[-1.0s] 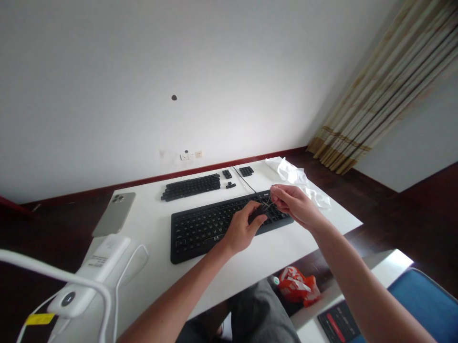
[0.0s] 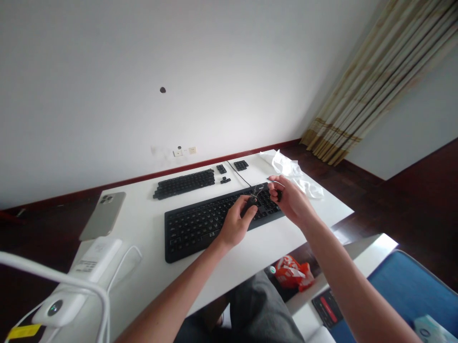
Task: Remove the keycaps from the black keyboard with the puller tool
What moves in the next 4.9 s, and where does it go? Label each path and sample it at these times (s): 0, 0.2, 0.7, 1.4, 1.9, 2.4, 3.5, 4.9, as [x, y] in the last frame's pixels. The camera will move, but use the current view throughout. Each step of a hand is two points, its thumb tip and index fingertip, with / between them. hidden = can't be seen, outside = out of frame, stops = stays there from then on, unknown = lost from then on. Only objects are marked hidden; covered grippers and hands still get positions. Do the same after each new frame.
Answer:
black keycap puller with wire loop: [248, 205] [246, 205] [260, 215] [265, 223] stops
black keycap: [279, 195] [279, 196] [267, 174] [255, 169] [255, 170] [244, 173] stops
left hand: [257, 206]/[256, 204] [256, 206]/[255, 204] [269, 221]/[269, 216] [272, 230]/[277, 224] stops
right hand: [275, 179]/[270, 180] [277, 192]/[276, 182] [267, 175]/[267, 170] [257, 172]/[253, 168] [258, 171]/[256, 170] [247, 174]/[245, 174] [244, 172]/[242, 172] [244, 172]/[243, 171]

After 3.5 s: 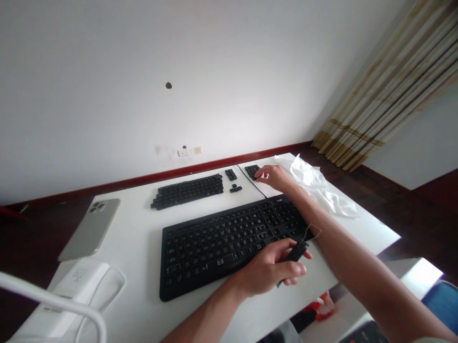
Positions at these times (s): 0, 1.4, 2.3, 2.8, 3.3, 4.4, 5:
black keycap puller with wire loop: [295, 255] [295, 256] [296, 256] [292, 256] [293, 254] [378, 224] [356, 219]
left hand: [309, 273]/[310, 260] [311, 274]/[311, 261] [311, 275]/[311, 262] [306, 263]/[308, 259] [295, 246]/[305, 245] [284, 238]/[284, 229] [295, 244]/[295, 234]
right hand: [258, 179]/[256, 179] [257, 178]/[256, 178] [257, 178]/[255, 178] [267, 171]/[265, 172] [303, 279]/[299, 262] [376, 222]/[355, 219] [353, 217]/[337, 215]

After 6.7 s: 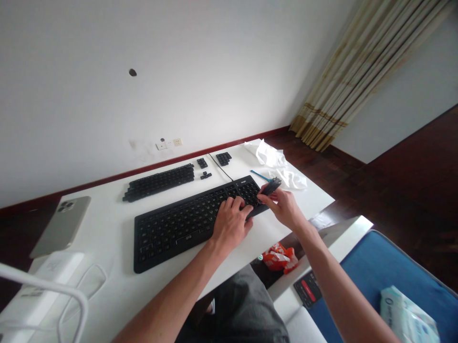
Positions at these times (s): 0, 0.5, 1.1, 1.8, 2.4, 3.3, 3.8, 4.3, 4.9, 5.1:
black keycap puller with wire loop: [270, 188] [296, 187] [290, 190] [279, 184] [278, 185] [277, 185] [284, 196] [286, 207] [303, 192] [284, 187]
left hand: [251, 218]/[253, 209] [252, 217]/[253, 206] [261, 205]/[259, 201] [261, 205]/[259, 202] [261, 205]/[259, 202] [261, 205]/[259, 202] [261, 205]/[259, 203] [262, 205]/[259, 204] [254, 196]/[254, 193] [248, 193]/[250, 191]
right hand: [259, 196]/[260, 194] [280, 190]/[279, 188] [276, 195]/[273, 193] [268, 189]/[269, 190] [265, 195]/[267, 193] [265, 194]/[266, 192] [268, 201]/[267, 198] [270, 207]/[268, 205] [291, 196]/[286, 196] [273, 192]/[268, 190]

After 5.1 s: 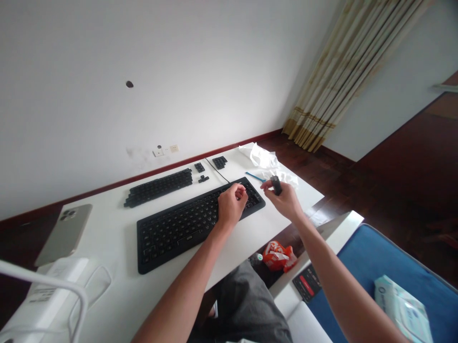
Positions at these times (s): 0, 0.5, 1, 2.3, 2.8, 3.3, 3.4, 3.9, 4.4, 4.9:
black keycap puller with wire loop: [276, 186] [258, 186] [254, 169] [237, 159] [232, 160] stops
black keycap: [245, 191] [246, 182] [246, 174] [231, 166] [227, 166] stops
left hand: [244, 192]/[245, 191] [240, 194]/[243, 193] [265, 217]/[266, 215] [274, 232]/[275, 230] stops
right hand: [266, 191]/[262, 189] [251, 190]/[251, 187] [247, 175]/[247, 174] [235, 167]/[234, 166] [230, 167]/[230, 167] stops

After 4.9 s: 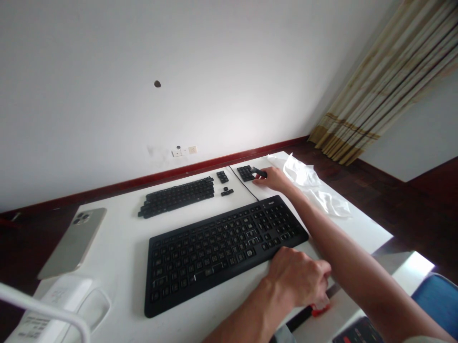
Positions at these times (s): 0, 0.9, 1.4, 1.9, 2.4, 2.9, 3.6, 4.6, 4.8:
black keycap puller with wire loop: [260, 172] [259, 173] [259, 172] [295, 160] [337, 201] [327, 202] [318, 199] [313, 202] [306, 204]
left hand: [326, 280]/[323, 278] [326, 280]/[322, 278] [326, 280]/[323, 278] [324, 278]/[324, 276] [307, 246]/[296, 222] [306, 243]/[296, 221] [304, 242]/[296, 221] [303, 242]/[303, 226] [303, 243]/[303, 226]
right hand: [255, 181]/[258, 180] [253, 181]/[257, 180] [253, 181]/[257, 180] [290, 165]/[283, 168] [334, 199]/[320, 195] [328, 200]/[313, 196] [310, 201]/[302, 203] [311, 215]/[299, 217] [304, 219]/[296, 219]

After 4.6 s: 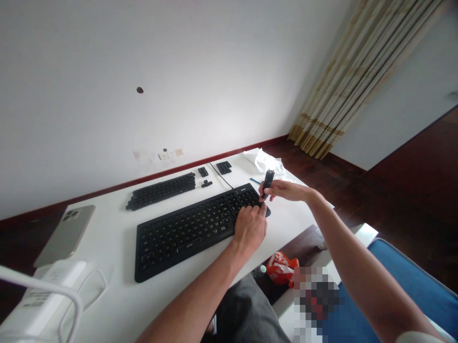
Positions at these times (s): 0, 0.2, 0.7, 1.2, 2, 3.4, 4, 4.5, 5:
black keycap puller with wire loop: [268, 183] [263, 185] [268, 186] [275, 182] [278, 196] [268, 190] [281, 189] [269, 191] [265, 186]
right hand: [265, 192]/[260, 196] [260, 195]/[257, 198] [267, 199]/[260, 199] [274, 192]/[266, 194] [266, 206]/[262, 204] [261, 199]/[258, 190] [266, 195]/[268, 191] [261, 198]/[261, 194] [259, 195]/[260, 191]

